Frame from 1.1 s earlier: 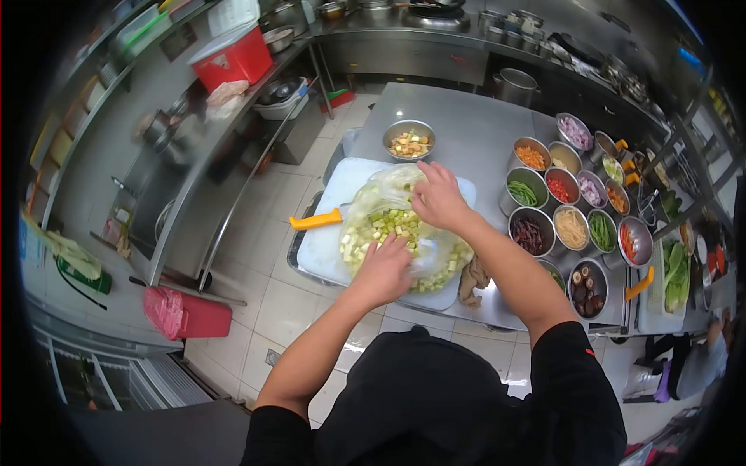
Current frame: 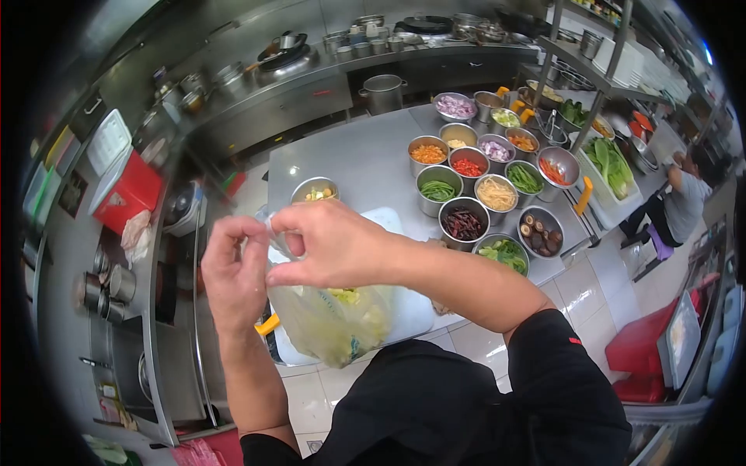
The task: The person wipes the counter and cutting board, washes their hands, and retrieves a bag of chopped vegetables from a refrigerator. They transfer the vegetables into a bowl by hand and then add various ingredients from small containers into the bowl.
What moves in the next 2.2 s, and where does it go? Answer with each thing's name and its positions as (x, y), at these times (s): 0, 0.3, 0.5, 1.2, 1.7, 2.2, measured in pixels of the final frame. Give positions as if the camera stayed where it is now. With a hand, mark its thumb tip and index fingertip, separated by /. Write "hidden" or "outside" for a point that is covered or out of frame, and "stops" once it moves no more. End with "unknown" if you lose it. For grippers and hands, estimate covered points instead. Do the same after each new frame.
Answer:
clear plastic bag of chopped green vegetables: (332, 309) (338, 311) (357, 316) (355, 298) (349, 295) (348, 296)
left hand: (261, 234)/(258, 229) (286, 271)/(269, 244) (305, 276)/(303, 258) (294, 262)/(308, 253) (297, 258)/(301, 261) (288, 262)/(292, 262)
right hand: (277, 270)/(282, 234) (284, 256)/(295, 245) (275, 250)/(291, 234) (269, 285)/(275, 268) (305, 270)/(301, 246) (310, 254)/(295, 219)

